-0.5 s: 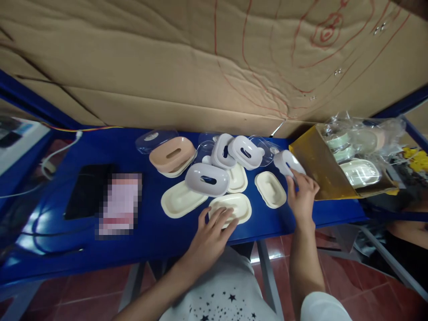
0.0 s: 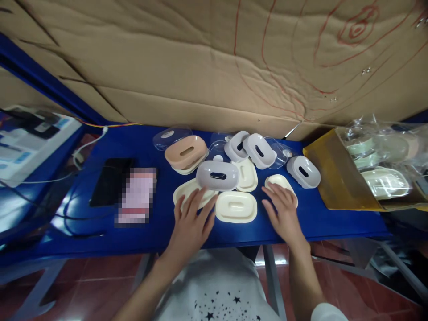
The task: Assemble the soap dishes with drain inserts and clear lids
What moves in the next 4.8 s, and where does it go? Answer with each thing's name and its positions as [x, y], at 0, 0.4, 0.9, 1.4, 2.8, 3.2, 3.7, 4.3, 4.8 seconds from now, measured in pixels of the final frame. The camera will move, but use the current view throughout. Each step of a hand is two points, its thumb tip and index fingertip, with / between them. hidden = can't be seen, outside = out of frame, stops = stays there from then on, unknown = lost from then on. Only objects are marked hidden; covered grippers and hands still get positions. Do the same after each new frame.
gray slotted drain insert: [217, 175] [217, 175] [217, 180] [201, 200] [200, 210] [200, 210] [202, 209] [203, 210] [206, 204]
cream soap dish base: [193, 193] [190, 195] [195, 206] [193, 209] [189, 217] hidden hidden hidden hidden
cream soap dish base: [236, 207] [237, 211] [255, 206] stops
clear lid with sticker: [218, 154] [218, 154] [218, 154] [218, 154] [210, 170] [206, 200] [203, 206] [204, 206] [206, 202]
left hand: [211, 212]/[218, 198] [202, 208]/[204, 191] [192, 217]/[187, 196] [191, 219]/[191, 201] [196, 224]/[188, 202] [197, 219]/[196, 200] [198, 226]/[198, 207] [197, 227]/[200, 209] [200, 221]/[203, 204]
right hand: [266, 202]/[262, 189] [240, 228]/[230, 219] [226, 201]/[214, 193] [213, 217]/[199, 211] [216, 187]/[214, 185] [226, 217]/[225, 208] [215, 224]/[205, 205] [217, 224]/[206, 210] [219, 219]/[208, 205]

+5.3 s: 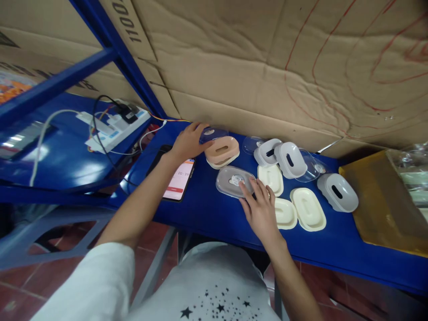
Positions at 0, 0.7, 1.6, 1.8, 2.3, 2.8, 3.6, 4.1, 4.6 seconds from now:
gray slotted drain insert: [234, 182] [240, 175] stops
gray slotted drain insert: [290, 160] [290, 160] [290, 160] [290, 160] [290, 160] [291, 161] [247, 214] [251, 220] [251, 223]
cream soap dish base: [283, 214] [276, 213] [257, 216] [250, 214] [253, 215] [252, 219] [247, 218] [252, 223] hidden
clear lid with sticker: [235, 180] [241, 173] stops
clear lid with sticker: [306, 166] [306, 166] [306, 166] [306, 166] [306, 166] [306, 166] [306, 166] [306, 169] [254, 221]
left hand: [212, 144]/[209, 128] [214, 141]/[209, 131] [248, 227]/[253, 224] [242, 225]/[247, 223] [244, 225]/[248, 223] [241, 229]/[246, 225] [234, 226]/[243, 216] [241, 233]/[248, 215] [242, 235]/[252, 219]
right hand: [244, 199]/[239, 182] [263, 209]/[260, 193] [298, 200]/[300, 186] [299, 181]/[304, 169] [305, 198]/[310, 193] [291, 178]/[292, 170] [265, 239]/[254, 225] [315, 186]/[310, 183] [279, 218]/[276, 207]

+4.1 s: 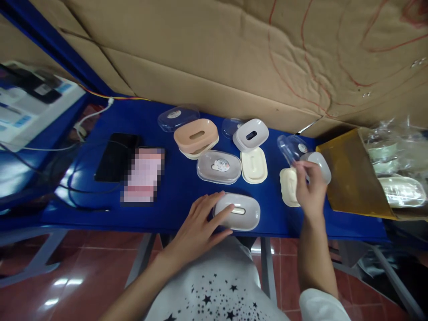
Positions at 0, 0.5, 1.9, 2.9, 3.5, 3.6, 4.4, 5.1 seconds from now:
gray slotted drain insert: [237, 211] [237, 213] [227, 215] [227, 213] [207, 199] [204, 192] [199, 183] [199, 183]
gray slotted drain insert: [251, 135] [251, 135] [251, 135] [251, 135] [251, 135] [251, 135] [271, 175] [254, 209]
cream soap dish base: [254, 165] [254, 165] [254, 165] [254, 165] [258, 170] [257, 171] [255, 195] [252, 212]
clear lid with sticker: [290, 152] [240, 212] [228, 213] [227, 211] [207, 197] [205, 190] [200, 182] [200, 182]
left hand: [227, 225]/[233, 207] [228, 228]/[237, 212] [220, 234]/[226, 204] [220, 230]/[225, 201] [199, 214]/[193, 190] [197, 208]/[189, 185] [252, 222]/[262, 213] [240, 222]/[249, 212]
right hand: [298, 169]/[293, 166] [265, 205]/[261, 194] [235, 233]/[224, 222] [231, 232]/[221, 220] [255, 187]/[255, 183] [260, 173]/[258, 168] [271, 196]/[274, 187] [256, 235]/[261, 218]

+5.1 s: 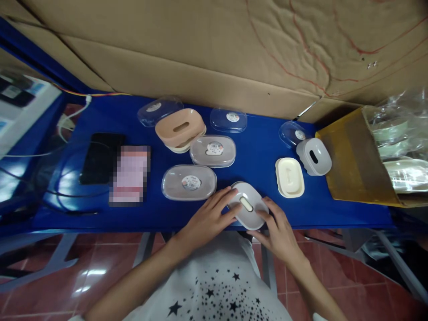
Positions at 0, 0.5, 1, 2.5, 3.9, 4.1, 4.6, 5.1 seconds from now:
gray slotted drain insert: [189, 184] [189, 184] [189, 184] [189, 184] [238, 155] [245, 143] stops
gray slotted drain insert: [247, 204] [238, 210] [234, 196] [241, 196] [281, 146] stops
peach slotted drain insert: [180, 127] [180, 127] [180, 127] [180, 127] [180, 127] [187, 144] [176, 149] [190, 145]
cream soap dish base: [182, 144] [182, 144] [182, 144] [182, 144] [187, 144] [196, 159] [203, 175] [209, 188]
clear lid with sticker: [190, 183] [190, 183] [190, 183] [190, 183] [239, 153] [246, 141] stops
clear lid with sticker: [229, 119] [229, 119] [254, 141] [244, 194] [283, 144] stops
left hand: [234, 218]/[242, 206] [233, 225]/[233, 217] [223, 212]/[229, 199] [229, 212]/[232, 195] [186, 152]/[182, 134] [187, 161]/[188, 153] [178, 165]/[176, 161] [198, 183]/[204, 172]
right hand: [251, 230]/[256, 212] [247, 144]/[240, 129] [255, 154]/[254, 140] [249, 213]/[244, 204] [238, 169]/[231, 152] [244, 157]/[238, 139] [216, 198]/[206, 187] [231, 200]/[220, 191]

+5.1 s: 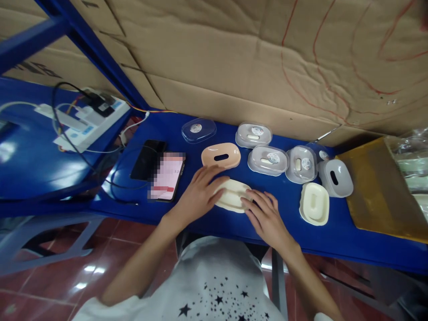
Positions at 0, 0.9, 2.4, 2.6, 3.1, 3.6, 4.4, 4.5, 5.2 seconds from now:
gray slotted drain insert: [335, 177] [335, 177] [335, 177] [335, 177] [335, 177] [335, 178] [255, 207] [251, 207] [259, 209]
peach slotted drain insert: [221, 156] [228, 194] [236, 194] [235, 194] [220, 152] stops
cream soap dish base: [314, 204] [314, 204] [314, 204] [314, 204] [298, 202] [257, 207] [254, 210] [251, 209] hidden
clear lid with sticker: [319, 154] [319, 154] [319, 154] [319, 154] [319, 154] [319, 154] [319, 154] [319, 154] [331, 202]
clear lid with sticker: [199, 130] [199, 130] [234, 192] [233, 192] [219, 150] stops
left hand: [223, 190]/[229, 181] [223, 208]/[222, 190] [228, 211]/[243, 191] [228, 208]/[242, 190] [251, 212]/[268, 201] [242, 218]/[253, 206] [241, 219]/[249, 203] [239, 218]/[248, 203] [244, 220]/[253, 202]
right hand: [249, 210]/[241, 200] [240, 215]/[231, 209] [248, 214]/[246, 198] [248, 214]/[246, 197] [291, 223]/[285, 208] [332, 194]/[333, 188] [269, 230]/[263, 217] [306, 205]/[306, 188] [320, 211]/[335, 203]

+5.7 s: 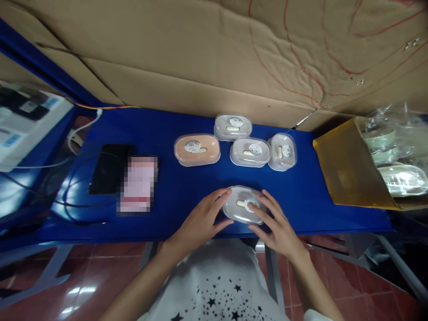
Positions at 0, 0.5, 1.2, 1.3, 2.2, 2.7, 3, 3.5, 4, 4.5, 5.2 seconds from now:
gray slotted drain insert: [233, 128] [233, 128] [233, 128] [233, 128] [233, 128] [233, 128] [233, 128] [233, 128] [233, 128] [234, 136] [241, 134]
gray slotted drain insert: [249, 152] [249, 152] [249, 152] [249, 152] [249, 152] [249, 152] [249, 152] [249, 152] [249, 152] [249, 152] [247, 162]
gray slotted drain insert: [243, 205] [243, 203] [277, 193] stops
peach slotted drain insert: [197, 150] [197, 150] [197, 150] [197, 150] [212, 162] [187, 128] [196, 130] stops
clear lid with sticker: [234, 125] [234, 125] [234, 125] [234, 125] [234, 125] [234, 125] [234, 125] [235, 127] [199, 113] [186, 127] [186, 127]
clear lid with sticker: [251, 150] [251, 150] [251, 150] [251, 150] [251, 150] [251, 150] [252, 155] [256, 155] [306, 152] stops
clear lid with sticker: [284, 151] [284, 151] [284, 151] [284, 151] [287, 146] [305, 140] stops
clear lid with sticker: [245, 203] [245, 202] [309, 175] [309, 172] [313, 173] stops
clear lid with sticker: [196, 147] [196, 147] [189, 128] [187, 127] [189, 134] hidden hidden hidden hidden hidden hidden
left hand: [232, 218]/[233, 191] [227, 214]/[231, 189] [194, 142]/[185, 125] [192, 138]/[182, 123] [212, 170]/[216, 164] [193, 137]/[194, 135] [213, 141]/[220, 130] [233, 140]/[237, 125] [202, 123]/[204, 113] [219, 142]/[225, 137] [232, 139]/[234, 135]
right hand: [251, 225]/[247, 207] [251, 220]/[249, 204] [304, 183]/[310, 173] [301, 178]/[306, 169] [281, 157]/[290, 143] [262, 159]/[258, 143] [254, 158]/[249, 144] [254, 161]/[250, 146] [315, 143]/[311, 131] [257, 168]/[253, 153] [261, 166]/[253, 164]

